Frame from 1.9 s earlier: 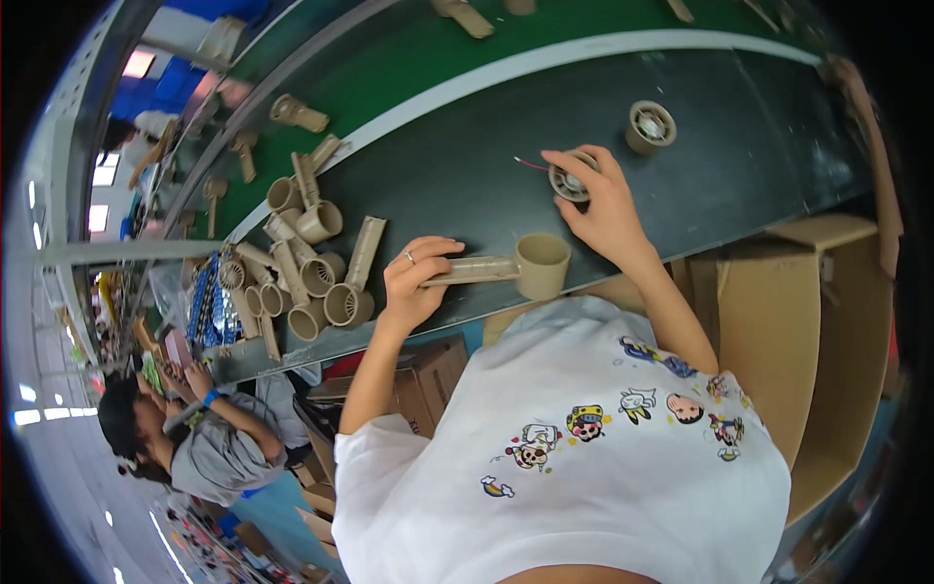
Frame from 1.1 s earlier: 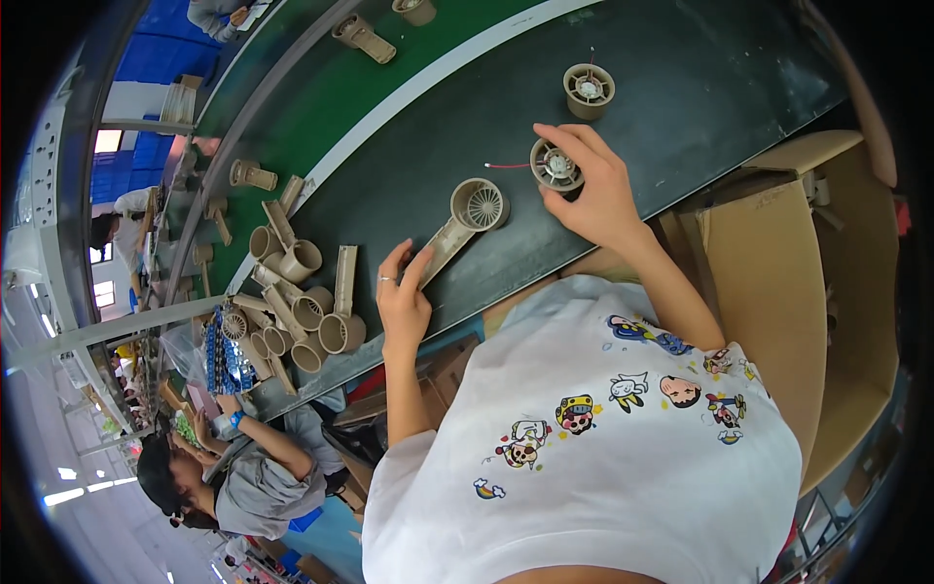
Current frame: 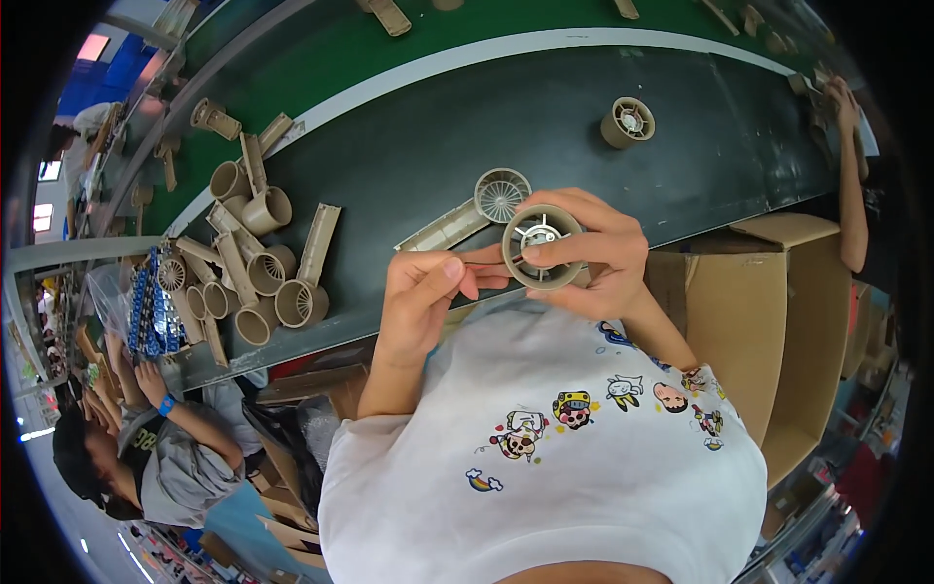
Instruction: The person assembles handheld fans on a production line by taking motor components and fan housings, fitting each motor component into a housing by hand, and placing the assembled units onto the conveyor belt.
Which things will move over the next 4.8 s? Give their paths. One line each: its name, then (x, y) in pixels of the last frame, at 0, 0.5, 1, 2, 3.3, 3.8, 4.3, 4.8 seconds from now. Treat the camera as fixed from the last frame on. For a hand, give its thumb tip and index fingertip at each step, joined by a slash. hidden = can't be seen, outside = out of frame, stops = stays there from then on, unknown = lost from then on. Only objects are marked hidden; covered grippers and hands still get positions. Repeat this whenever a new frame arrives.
beige fan housing with handle: (470, 215) (470, 215) (475, 212) (468, 232) (386, 40) (357, 3) stops
round beige fan motor: (543, 245) (521, 233) (501, 189) (445, 223) (389, 18) outside stops
round beige fan motor: outside outside outside outside outside (329, 25) (471, 149) (524, 192)
left hand: (451, 259)/(470, 300) (487, 252)/(487, 260) (474, 239)/(451, 218) (472, 216)/(469, 215) (401, 50)/(386, 55) (346, 43)/(331, 16) (475, 156)/(473, 106) (340, 230)/(330, 189)
right hand: (532, 288)/(531, 253) (531, 256)/(527, 233) (546, 202)/(529, 183) (508, 207)/(501, 187) (527, 207)/(512, 183) (523, 216)/(512, 193) (485, 189)/(473, 107) (516, 204)/(501, 146)

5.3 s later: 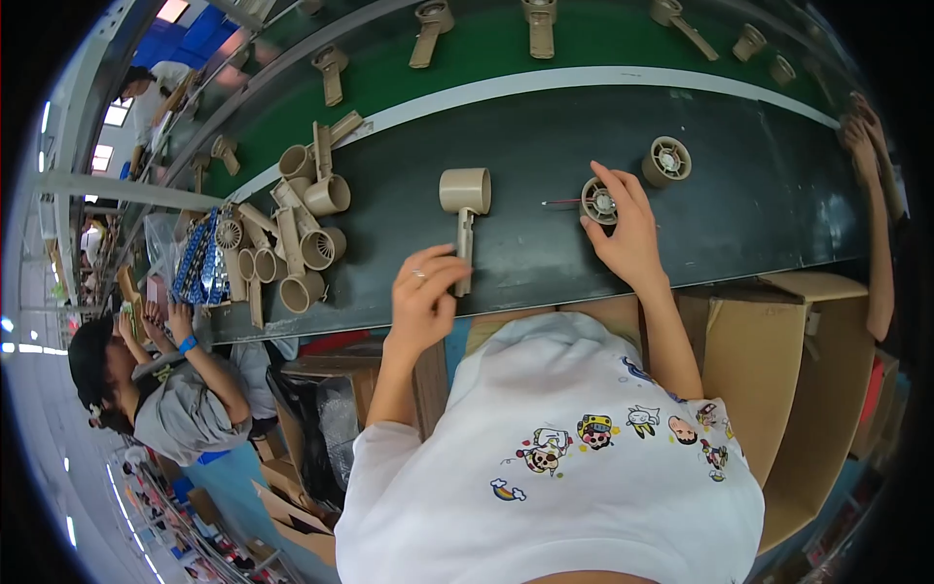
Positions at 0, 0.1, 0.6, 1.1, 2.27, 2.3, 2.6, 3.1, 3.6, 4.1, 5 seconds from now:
beige fan housing with handle: (466, 213) (466, 214) (480, 222) (495, 213) (485, 222) (485, 223) (483, 224) (484, 225) (489, 238) (480, 239) (464, 249)
round beige fan motor: (601, 200) (600, 200) (606, 211) (546, 243) (513, 201) (514, 197) (491, 199) (465, 211) (452, 222) (484, 228) (477, 238)
left hand: (448, 288)/(465, 271) (445, 275)/(447, 252) (441, 236)/(455, 219) (501, 258)/(506, 250) (491, 235)/(474, 226) (489, 237)/(470, 222) (490, 243)/(474, 225) (495, 230)/(489, 226) (493, 228)/(488, 225) (485, 223)/(480, 223) (484, 235)/(475, 235)
right hand: (590, 222)/(596, 169) (586, 220)/(593, 166) (579, 236)/(602, 175) (530, 263)/(534, 209) (552, 222)/(539, 204) (556, 218)/(540, 199) (541, 216)/(524, 201) (526, 225)/(508, 210) (512, 232)/(507, 214) (534, 237)/(524, 216) (540, 241)/(525, 222)

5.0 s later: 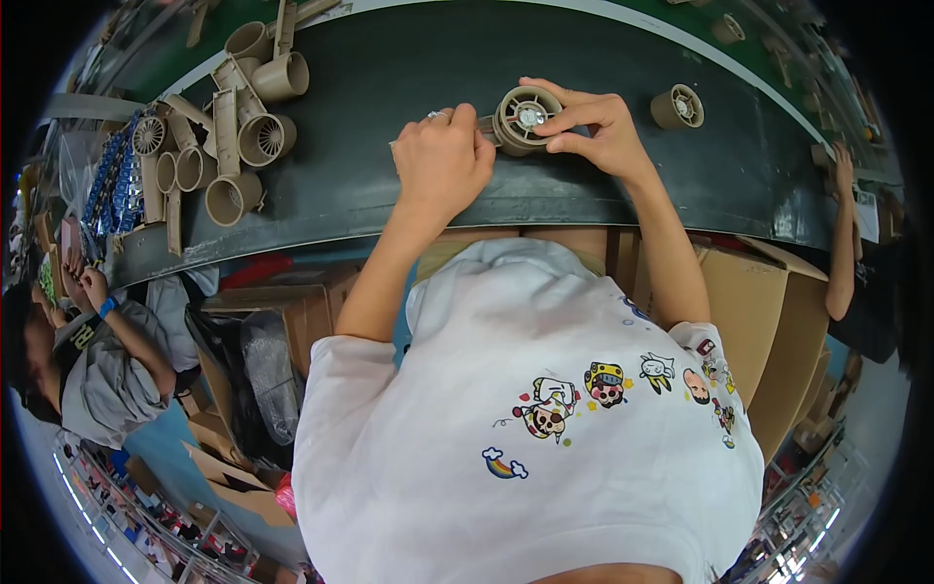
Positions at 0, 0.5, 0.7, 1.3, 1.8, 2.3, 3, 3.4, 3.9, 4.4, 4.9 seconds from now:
beige fan housing with handle: (492, 131) (487, 135) (479, 135) (469, 122) (488, 23) outside stops
round beige fan motor: (528, 115) (524, 116) (516, 119) (511, 114) (508, 3) outside stops
beige fan housing with handle: (280, 63) (280, 63) (280, 63) (280, 63) (280, 63) (280, 63) (364, 21) (456, 57) (508, 104) (511, 102) (566, 79)
round beige fan motor: (677, 108) (677, 108) (677, 108) (677, 108) (677, 108) (677, 108) (677, 108) (678, 104) (655, 108) (645, 123) (627, 130)
left hand: (475, 135)/(465, 134) (470, 130)/(466, 128) (456, 131)/(455, 125) (449, 152)/(445, 150) (430, 69)/(423, 77) outside (304, 6)/outside (418, 97)/(426, 71) (455, 124)/(456, 108) (432, 105)/(431, 92) (580, 126)/(579, 122)
right hand: (546, 150)/(534, 126) (545, 147)/(533, 124) (542, 146)/(526, 127) (539, 143)/(528, 133) (539, 125)/(535, 93) (544, 132)/(542, 113) (598, 113)/(600, 105) (665, 104)/(706, 88) (637, 112)/(669, 88) (632, 134)/(653, 95) (621, 151)/(637, 86)

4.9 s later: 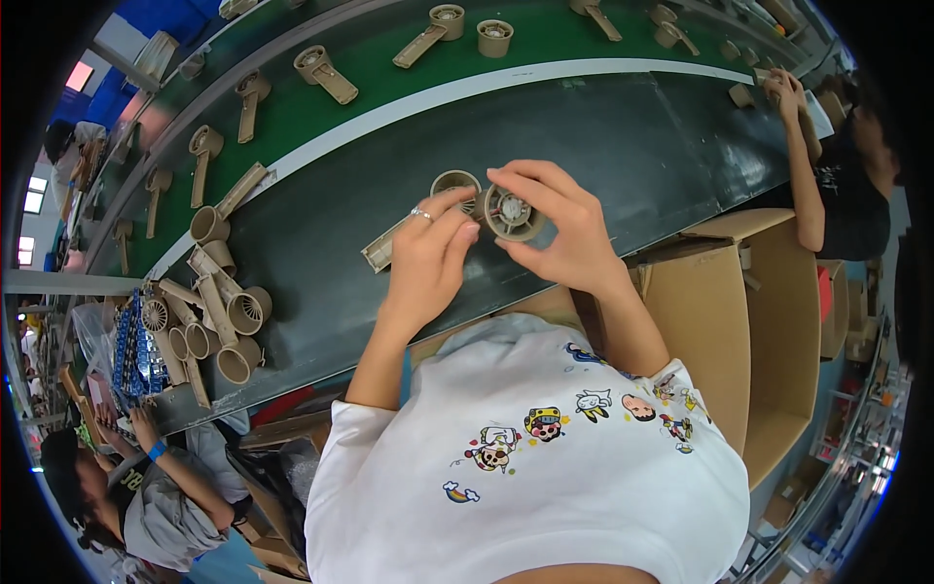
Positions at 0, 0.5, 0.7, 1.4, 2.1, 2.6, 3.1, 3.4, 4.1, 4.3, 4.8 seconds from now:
beige fan housing with handle: (430, 207) (430, 207) (430, 207) (430, 211) (430, 215) (439, 214) (427, 221) (431, 220) (418, 223) (414, 228) (424, 170)
round beige fan motor: (514, 210) (500, 234) (504, 237) (488, 198) (447, 190) (442, 193) (430, 195) (443, 190) (440, 211) (438, 212) (440, 148)
left hand: (470, 231)/(469, 226) (427, 250)/(437, 288) (430, 253)/(440, 291) (445, 225)/(431, 227) (438, 223)/(432, 209) (432, 215)/(428, 212) (429, 213)/(424, 210) (432, 214)/(426, 212) (402, 217)/(394, 217) (395, 227)/(394, 226) (403, 183)/(399, 187)
right hand: (512, 235)/(494, 178) (496, 270)/(484, 236) (498, 272)/(494, 237) (496, 221)/(485, 203) (475, 206)/(455, 193) (482, 202)/(450, 194) (459, 212)/(446, 193) (471, 203)/(470, 188) (469, 216)/(467, 210) (464, 209)/(465, 208) (478, 164)/(468, 146)

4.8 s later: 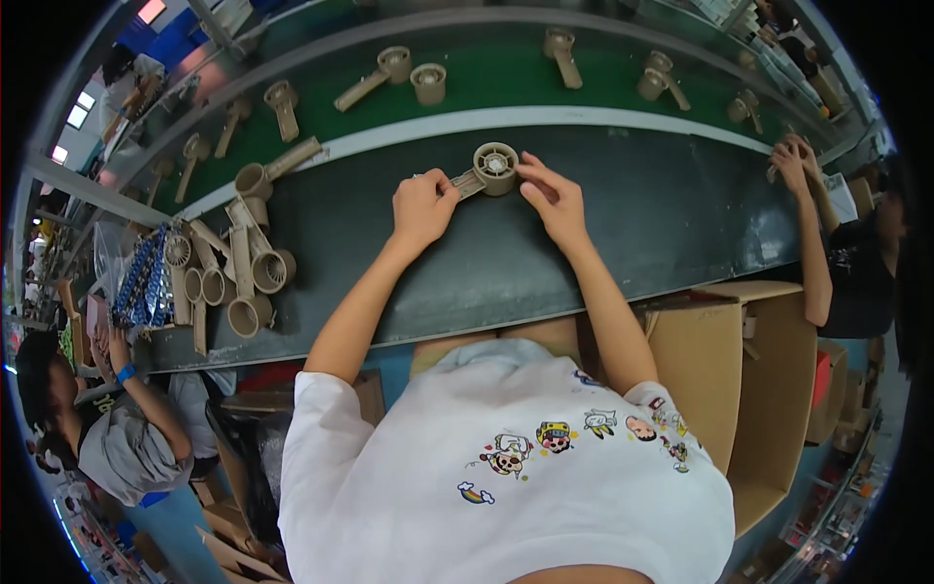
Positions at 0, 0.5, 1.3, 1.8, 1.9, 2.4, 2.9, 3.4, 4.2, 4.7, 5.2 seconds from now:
beige fan housing with handle: (476, 178) (462, 47) (432, 57) stops
round beige fan motor: (495, 162) (460, 35) (428, 40) stops
beige fan housing with handle: (270, 171) (270, 171) (270, 171) (275, 165) (279, 165) (425, 178) (427, 199) (452, 233) (463, 230) stops
round beige fan motor: (428, 83) (428, 83) (498, 201) (493, 200) (491, 200) (509, 200) (516, 203) (536, 247) (528, 259) (544, 268) (523, 254)
left hand: (450, 189)/(445, 192) (479, 62)/(460, 48) (479, 238)/(473, 173) (272, 172)/(276, 144) (283, 169)/(291, 142) (397, 252)/(419, 246) (403, 224)/(412, 189) (434, 257)/(441, 212) (459, 259)/(478, 287) (469, 274)/(485, 306) (479, 247)/(474, 256)
right hand: (523, 187)/(517, 168) (519, 190)/(519, 171) (491, 224)/(493, 183) (493, 221)/(489, 182) (494, 224)/(492, 184) (511, 224)/(511, 177) (512, 226)/(520, 179) (528, 270)/(545, 210) (524, 285)/(517, 249) (531, 296)/(527, 266) (522, 274)/(509, 248)

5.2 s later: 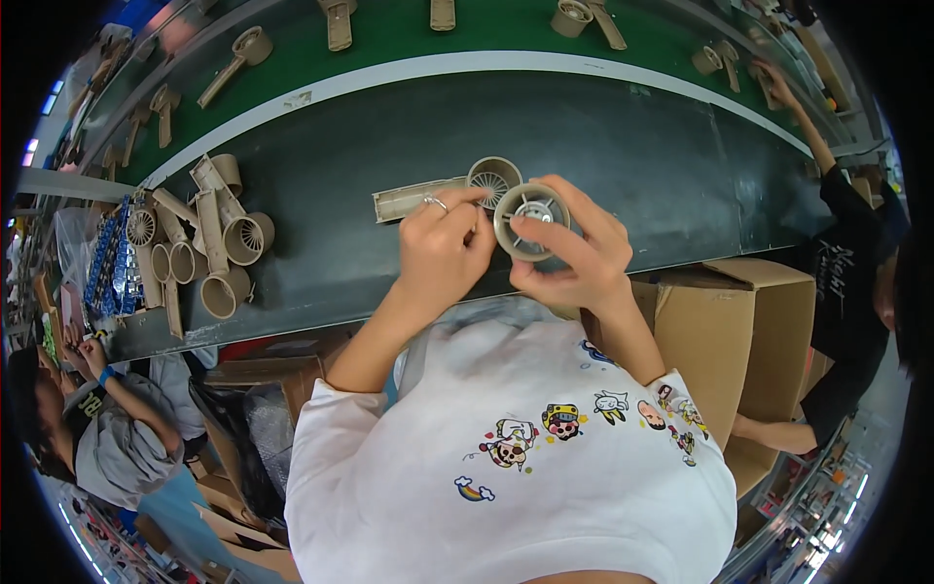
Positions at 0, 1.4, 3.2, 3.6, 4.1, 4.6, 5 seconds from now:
beige fan housing with handle: (460, 190) (460, 199) outside stops
round beige fan motor: (531, 220) (472, 167) outside stops
round beige fan motor: (571, 18) (571, 18) (571, 18) (475, 42) (526, 171) (526, 172) (543, 170)
beige fan housing with handle: (241, 225) (241, 225) (241, 225) (241, 225) (241, 225) (254, 213) (409, 156)
left hand: (481, 211)/(475, 221) (452, 197)/(448, 195) (467, 23)/outside (490, 62)/(455, 26) (313, 194)/(332, 152) (235, 241)/(266, 189) (422, 181)/(411, 124)
right hand: (531, 246)/(522, 220) (486, 193)/(484, 173) (496, 188)/(491, 156) (522, 161)/(541, 118) (510, 190)/(506, 145) (511, 192)/(501, 144) (514, 195)/(524, 132)

